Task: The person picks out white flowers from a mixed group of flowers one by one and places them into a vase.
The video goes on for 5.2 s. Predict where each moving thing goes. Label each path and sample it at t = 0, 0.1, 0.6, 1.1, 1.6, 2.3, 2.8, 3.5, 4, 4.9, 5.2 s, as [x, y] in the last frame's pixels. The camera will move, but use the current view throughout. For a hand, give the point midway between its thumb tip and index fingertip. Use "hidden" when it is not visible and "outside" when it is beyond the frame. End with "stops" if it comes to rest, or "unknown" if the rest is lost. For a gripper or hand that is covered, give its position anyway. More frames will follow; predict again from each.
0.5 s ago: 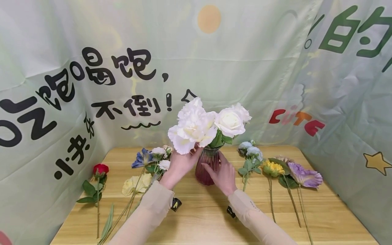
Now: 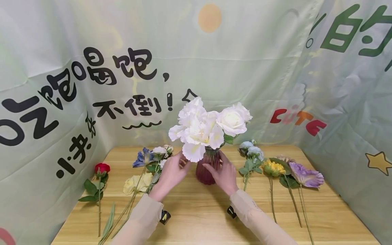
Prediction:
white peony spray with bud: [157, 173] [157, 173] [157, 173] [157, 173] [157, 173] [157, 173] [158, 179] [156, 181] [163, 181] [161, 181] [157, 173]
purple ribbed glass vase: [208, 167] [208, 167] [208, 167] [208, 167] [208, 167] [208, 168] [208, 168] [208, 168] [204, 169] [200, 170] [201, 170]
left hand: [193, 163] [191, 165] [176, 175] [162, 182] [164, 187] [170, 193] [155, 183] [152, 197] [158, 204] [161, 204] [160, 196]
right hand: [214, 157] [215, 158] [215, 159] [216, 161] [216, 162] [217, 164] [216, 164] [217, 164] [214, 168] stops

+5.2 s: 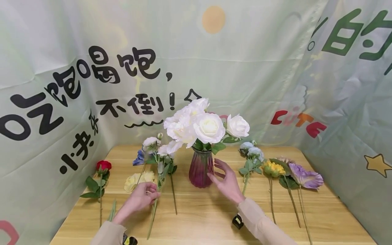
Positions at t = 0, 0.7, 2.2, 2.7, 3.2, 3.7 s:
white peony spray with bud: [160, 169] [153, 150] [177, 98] [176, 91] [185, 99] [184, 104]
left hand: [161, 194] [159, 175] [198, 134] [196, 123] [199, 125] [199, 127]

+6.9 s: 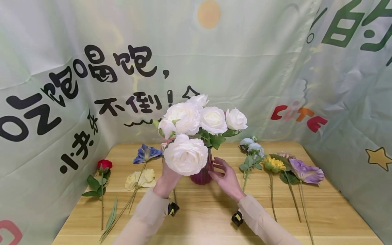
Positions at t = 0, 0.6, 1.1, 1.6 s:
white peony spray with bud: [185, 146] [185, 133] [189, 130] [188, 136]
left hand: [189, 151] [196, 136] [201, 135] [199, 143]

